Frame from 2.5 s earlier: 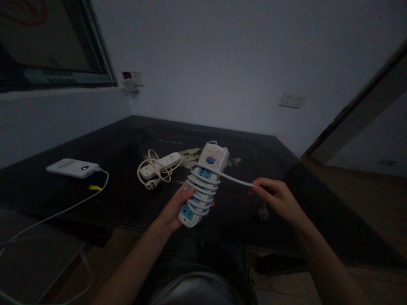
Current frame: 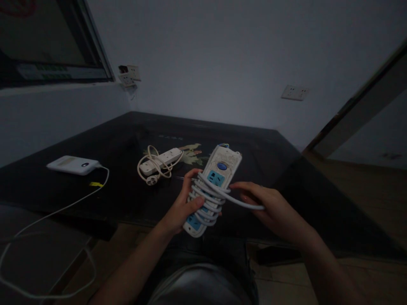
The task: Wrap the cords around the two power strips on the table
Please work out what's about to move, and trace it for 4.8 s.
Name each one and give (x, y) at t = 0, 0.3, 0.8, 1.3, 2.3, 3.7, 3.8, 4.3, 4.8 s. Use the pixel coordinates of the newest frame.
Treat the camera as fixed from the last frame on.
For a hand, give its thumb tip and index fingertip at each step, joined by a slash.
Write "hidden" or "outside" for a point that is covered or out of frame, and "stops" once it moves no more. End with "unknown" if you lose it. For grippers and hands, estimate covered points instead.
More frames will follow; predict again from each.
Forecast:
white power strip with blue sockets: (212, 190) (214, 191) (214, 193) (213, 191) (216, 188) (214, 183) (212, 182) (210, 183) (220, 199)
left hand: (203, 199)/(199, 174) (207, 202)/(201, 175) (207, 201)/(202, 180) (206, 197)/(199, 177) (203, 206)/(204, 176) (216, 196)/(212, 174) (213, 194)/(208, 172) (205, 191)/(203, 172) (206, 212)/(216, 187)
right hand: (243, 198)/(230, 190) (238, 198)/(229, 190) (240, 201)/(226, 200) (256, 198)/(253, 204) (249, 201)/(254, 211) (229, 182)/(225, 181) (233, 183)/(230, 182) (243, 185)/(241, 187) (237, 186)/(232, 188)

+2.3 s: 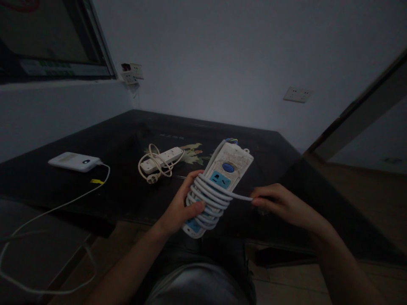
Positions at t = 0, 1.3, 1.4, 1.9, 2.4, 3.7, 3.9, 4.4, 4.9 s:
white power strip with blue sockets: (217, 188) (215, 183) (213, 181) (211, 183) (220, 199) (221, 203) stops
left hand: (204, 205)/(205, 175) (217, 196)/(213, 174) (214, 194)/(209, 172) (206, 191)/(204, 172) (206, 211)/(216, 187) (215, 211)/(217, 190) (216, 209)/(217, 189) (212, 201)/(217, 190) (219, 214)/(218, 191)
right hand: (250, 201)/(254, 211) (230, 182)/(226, 181) (233, 183)/(231, 182) (243, 186)/(242, 188) (238, 186)/(233, 188) (243, 196)/(231, 186) (243, 195)/(233, 187) (237, 198)/(233, 192) (241, 196)/(237, 192)

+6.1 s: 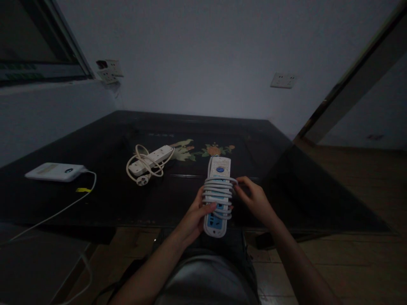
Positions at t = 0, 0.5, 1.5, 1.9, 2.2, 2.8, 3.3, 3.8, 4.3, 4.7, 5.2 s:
white power strip with blue sockets: (218, 195) (218, 195) (219, 192) (235, 184) (243, 181) (255, 174) (253, 174) (253, 174) (254, 174) (250, 171) (250, 171)
left hand: (218, 204)/(214, 187) (218, 201)/(214, 185) (222, 204)/(212, 184) (240, 188)/(224, 170) (248, 181)/(233, 166) (263, 175)/(245, 162) (258, 177)/(244, 160) (258, 180)/(248, 160) (255, 177)/(250, 160) (248, 163)/(253, 152) (141, 141)/(142, 136)
right hand: (236, 187)/(233, 186) (235, 190)/(231, 190) (232, 195)/(233, 188) (245, 188)/(247, 180) (254, 183)/(250, 178) (264, 178)/(258, 173) (264, 174)/(258, 171) (268, 171)/(263, 170) (270, 172)/(266, 169) (275, 171)/(271, 168) (237, 166)/(234, 163)

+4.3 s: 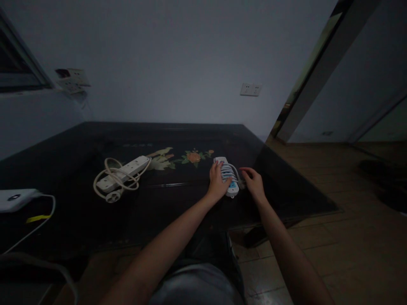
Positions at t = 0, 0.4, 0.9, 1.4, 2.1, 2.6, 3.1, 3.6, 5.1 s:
cream power strip with cream cord: (123, 174) (123, 174) (123, 174) (123, 173) (157, 175) (180, 180) (179, 181) (180, 180) (184, 177)
left hand: (230, 178)/(224, 163) (220, 166)/(223, 155) (109, 155)/(111, 149) (109, 163)/(111, 162) (152, 169)/(156, 169) (156, 170)/(160, 176) (178, 173)/(181, 175) (190, 188)/(191, 185) (185, 184)/(185, 181)
right hand: (243, 172)/(239, 170) (246, 171)/(243, 169) (208, 170)/(206, 168) (138, 175)/(142, 167) (168, 177)/(167, 169) (193, 177)/(192, 172) (193, 178)/(191, 178) (197, 191)/(191, 192) (189, 185)/(188, 182)

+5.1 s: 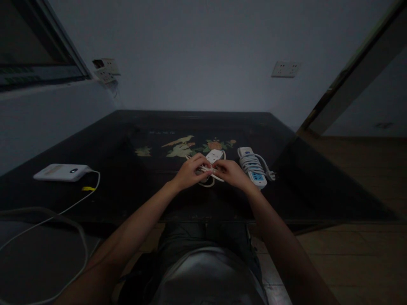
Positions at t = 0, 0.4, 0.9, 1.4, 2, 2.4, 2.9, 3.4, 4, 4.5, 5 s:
cream power strip with cream cord: (209, 165) (211, 165) (210, 165) (210, 164) (211, 164) (211, 164) (210, 159) (196, 143) (219, 185) stops
left hand: (212, 172)/(211, 169) (210, 168)/(209, 161) (207, 163)/(207, 164) (207, 164)/(204, 164) (207, 166)/(207, 154) (211, 178)/(207, 155) (202, 164)/(203, 156) (176, 151)/(181, 146) (199, 197)/(209, 188) (200, 196)/(210, 175) (198, 197)/(201, 164)
right hand: (213, 173)/(212, 171) (216, 167)/(216, 165) (226, 154)/(225, 155) (223, 155)/(224, 156) (224, 155)/(224, 155) (224, 155)/(224, 156) (225, 153)/(224, 153) (233, 150)/(238, 150) (261, 135)/(252, 139) (255, 138)/(245, 140) (251, 146)/(258, 142)

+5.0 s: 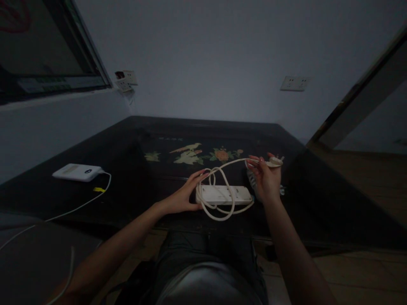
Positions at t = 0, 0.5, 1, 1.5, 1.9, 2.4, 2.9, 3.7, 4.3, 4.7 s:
left hand: (205, 207)/(209, 174) (193, 177)/(197, 173) (203, 177)/(209, 175) (199, 174)/(205, 177) (204, 181)/(209, 178) (206, 184)/(208, 182) (190, 181)/(191, 180) (174, 178)/(176, 174) (174, 199)/(176, 190) (190, 213)/(192, 209)
right hand: (260, 158)/(268, 154) (266, 167)/(271, 163) (232, 171)/(235, 165) (225, 180)/(224, 172) (214, 180)/(214, 175) (214, 174)/(220, 182) (221, 172)/(226, 182) (225, 172)/(226, 181) (221, 217)/(222, 220) (219, 216)/(220, 219)

